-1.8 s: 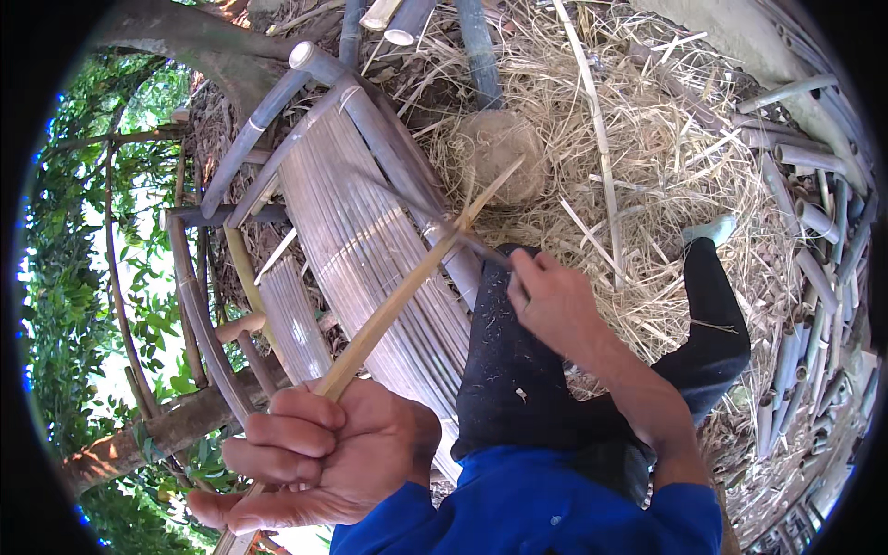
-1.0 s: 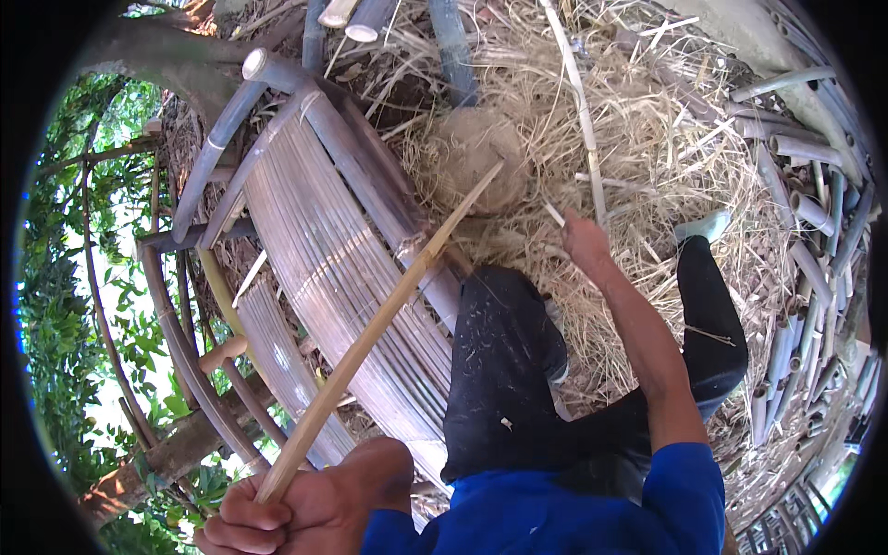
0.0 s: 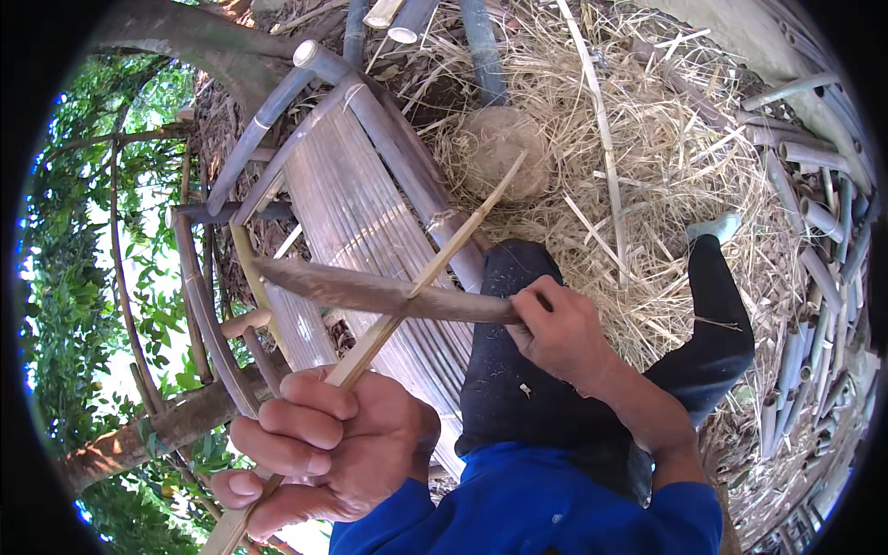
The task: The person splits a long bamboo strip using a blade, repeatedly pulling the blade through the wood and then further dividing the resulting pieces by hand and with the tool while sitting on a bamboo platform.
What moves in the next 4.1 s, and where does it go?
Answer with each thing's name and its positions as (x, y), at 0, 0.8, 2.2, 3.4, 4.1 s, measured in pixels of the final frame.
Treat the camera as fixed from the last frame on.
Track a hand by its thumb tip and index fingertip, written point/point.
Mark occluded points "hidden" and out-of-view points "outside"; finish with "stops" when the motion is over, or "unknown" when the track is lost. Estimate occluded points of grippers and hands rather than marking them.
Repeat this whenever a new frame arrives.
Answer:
long thin bamboo strip: (384, 327) (424, 319) outside (713, 216) (642, 225)
machete with dark handle: (423, 301) (419, 280) (621, 143) (665, 264) (730, 174)
left hand: (268, 546)/(257, 488) outside/(307, 524) (489, 86)/(477, 57) (630, 359)/(642, 309) (541, 405)/(550, 375)
right hand: (509, 317)/(516, 309) (519, 306)/(524, 292) (643, 194)/(652, 195) (707, 299)/(727, 281) (731, 269)/(745, 242)

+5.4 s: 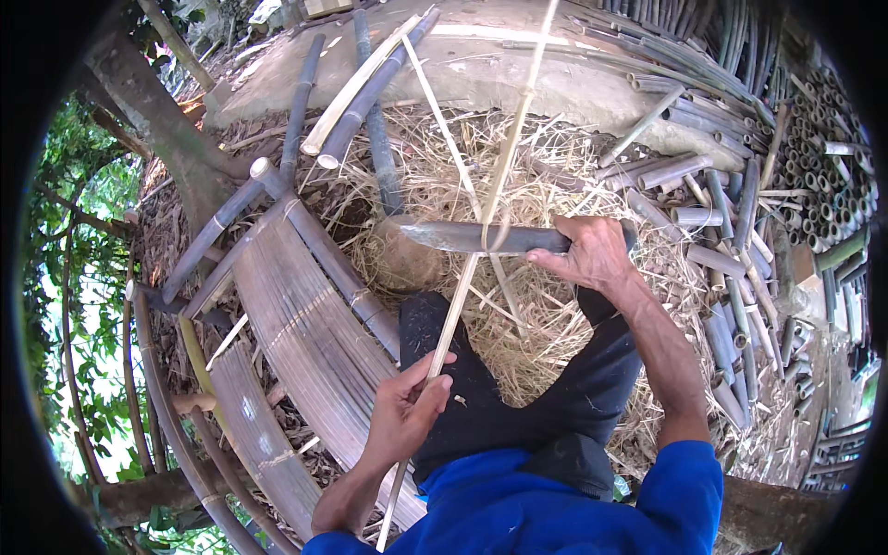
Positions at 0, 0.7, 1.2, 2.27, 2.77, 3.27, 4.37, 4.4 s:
long thin bamboo strip: (475, 261) (490, 279) (497, 284) (506, 313) (496, 288) (486, 292) (512, 309) (516, 309)
machete with dark handle: (513, 239) (481, 337) (624, 150) (597, 176) (525, 237) (521, 272) (605, 207) (610, 201)
left hand: (447, 386)/(451, 362) (469, 348)/(483, 340) (447, 419)/(456, 410) (443, 436)/(449, 414) (459, 365)/(458, 343) (465, 354)/(472, 351) (408, 462)/(412, 468) (408, 460)/(412, 467)
right hand: (539, 242)/(568, 235) (503, 346)/(534, 327) (624, 187)/(630, 215) (606, 197)/(617, 227) (511, 250)/(517, 274) (527, 291)/(539, 304) (616, 220)/(622, 221) (618, 220)/(623, 219)

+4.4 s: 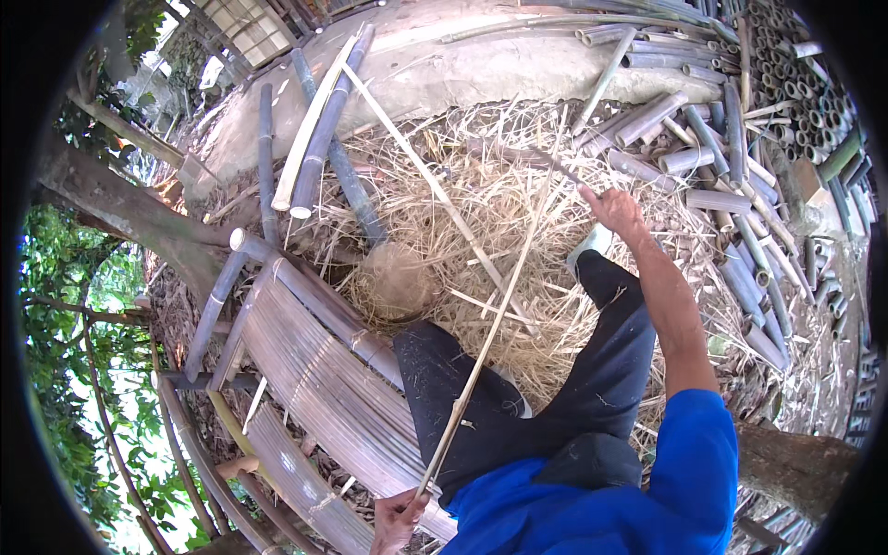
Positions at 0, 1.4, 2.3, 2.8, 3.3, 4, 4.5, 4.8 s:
long thin bamboo strip: (495, 322) (468, 335) (492, 360) (447, 344) (474, 361) (445, 338) stops
machete with dark handle: (572, 178) (501, 274) (534, 227) (456, 342) (587, 181) (466, 319) (482, 293) (477, 291)
left hand: (422, 492)/(430, 496) (443, 443)/(457, 429) (440, 492)/(449, 478) (440, 376)/(459, 369) (454, 469)/(460, 458) (454, 378)/(459, 356) (456, 388)/(463, 370) (456, 406)/(461, 388)
right hand: (585, 196)/(591, 191) (511, 300)/(532, 287) (507, 244)/(512, 258) (477, 342)/(503, 334) (580, 180)/(588, 194) (482, 345)/(516, 326) (493, 321)/(525, 307) (490, 323)/(522, 309)

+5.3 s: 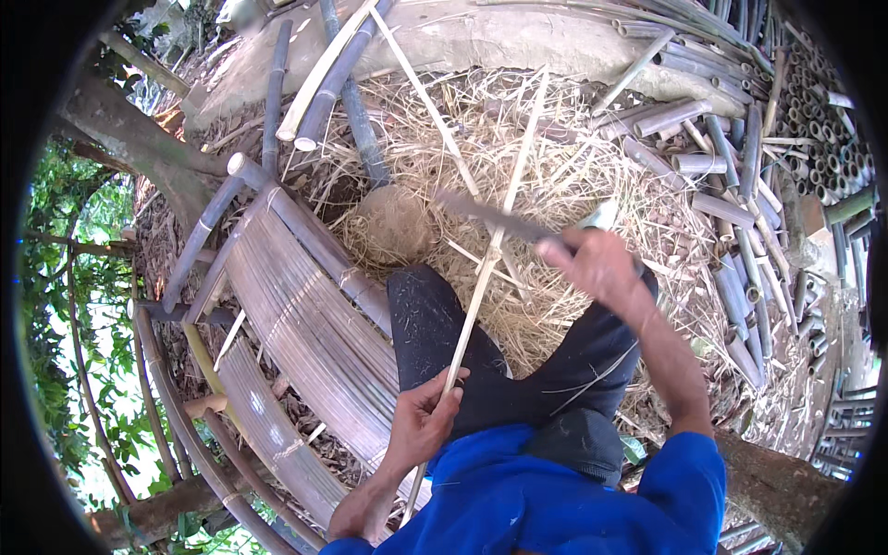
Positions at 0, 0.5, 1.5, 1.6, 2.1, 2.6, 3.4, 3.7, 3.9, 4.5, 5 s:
long thin bamboo strip: (480, 289) (511, 311) (469, 278) (477, 283) (500, 303) (461, 273) (472, 278) (519, 308) (469, 296) (454, 282) (460, 287)
machete with dark handle: (527, 230) (641, 140) (477, 297) (548, 156) (601, 135) (478, 280) (512, 239) (639, 152) (637, 181) (473, 276) (482, 294)
left hand: (459, 395)/(465, 378) (453, 444)/(462, 431) (464, 349)/(475, 324) (465, 359)/(476, 335) (444, 440)/(456, 422) (456, 333)/(466, 322) (454, 373)/(464, 367) (459, 444)/(463, 437) (436, 419)/(439, 410) (454, 348)/(459, 326) (446, 372)/(451, 355)
right hand: (542, 242)/(566, 247) (627, 157)/(637, 176) (515, 282)/(541, 268) (543, 215)/(567, 231) (588, 149)/(600, 169) (501, 282)/(526, 267) (524, 254)/(551, 244) (634, 177)/(641, 156) (631, 157)/(629, 195) (490, 302)/(519, 288) (502, 310)/(532, 291)

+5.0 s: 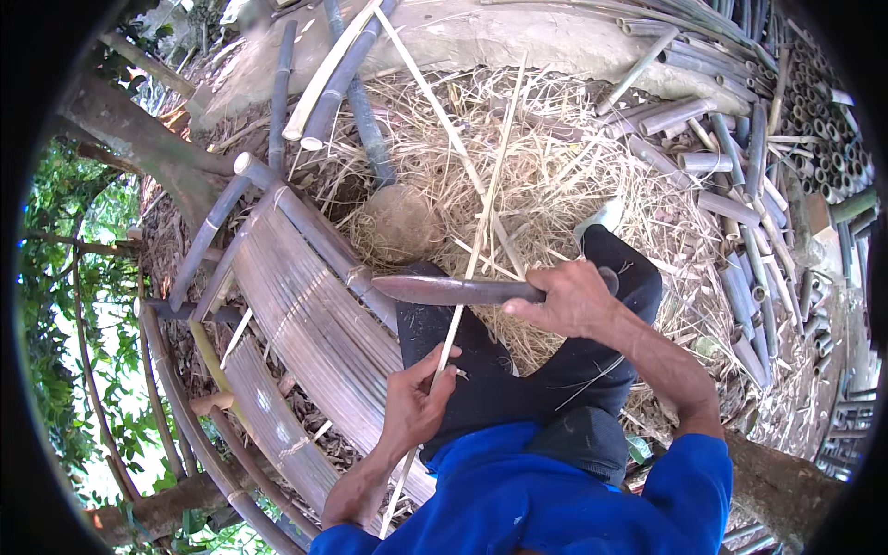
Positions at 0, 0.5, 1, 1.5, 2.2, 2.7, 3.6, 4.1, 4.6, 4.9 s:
long thin bamboo strip: (466, 284) (464, 289) (276, 186) (217, 254) (471, 243) (476, 251) (489, 249) (489, 257) (496, 263) (460, 254)
machete with dark handle: (488, 291) (523, 212) (613, 140) (542, 116) (577, 109) (471, 313) (482, 324) (588, 163) (516, 203) (509, 217)
left hand: (452, 369)/(458, 352) (440, 393)/(446, 377) (223, 260)/(226, 247) (258, 201)/(273, 171) (414, 342)/(416, 322) (469, 320)/(479, 315) (457, 347)/(473, 334) (434, 405)/(449, 398) (444, 393)/(457, 396) (446, 337)/(457, 337)
right hand: (508, 307)/(539, 289) (534, 227)/(555, 219) (594, 144)/(597, 171) (524, 118)/(476, 141) (555, 108)/(549, 136) (486, 333)/(524, 303) (497, 344)/(532, 318) (589, 179)/(614, 188) (490, 233)/(504, 248) (507, 237)/(516, 243)

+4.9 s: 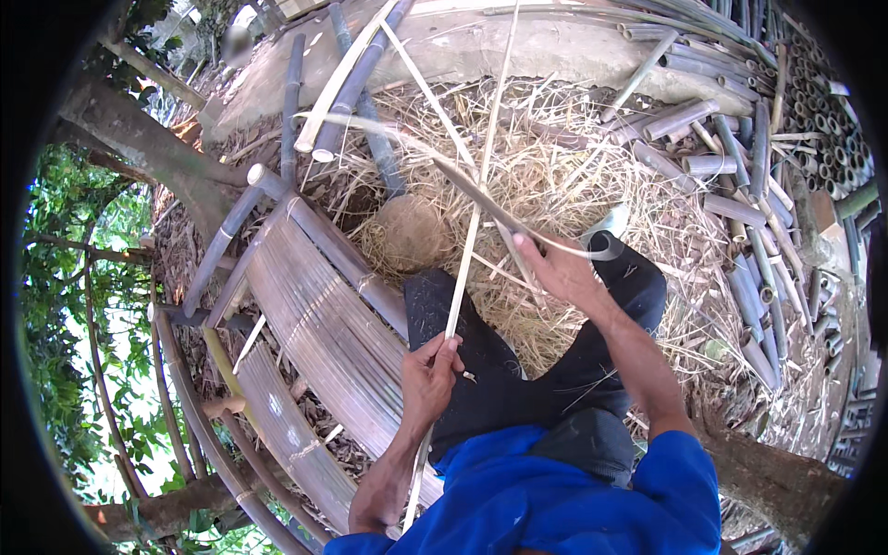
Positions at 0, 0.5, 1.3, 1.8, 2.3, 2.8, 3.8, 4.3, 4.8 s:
long thin bamboo strip: (466, 261) (483, 262) (505, 277) (476, 280) (474, 273) (509, 301) (360, 353) (274, 447) (195, 539)
machete with dark handle: (513, 225) (481, 293) (604, 171) (517, 204) (475, 291) (592, 151) (531, 187) (443, 213) (480, 227)
left hand: (454, 341)/(464, 341) (452, 370)/(460, 371) (428, 443)/(435, 449) (456, 365)/(467, 361) (467, 340)/(476, 329) (459, 438)/(466, 430) (379, 348)/(372, 324) unknown
right hand: (511, 244)/(521, 250) (495, 308)/(519, 285) (599, 171)/(583, 196) (488, 226)/(500, 240) (487, 302)/(519, 291) (596, 166)/(609, 190) (502, 183)/(508, 194) (427, 265)/(435, 266) (456, 259)/(463, 262)

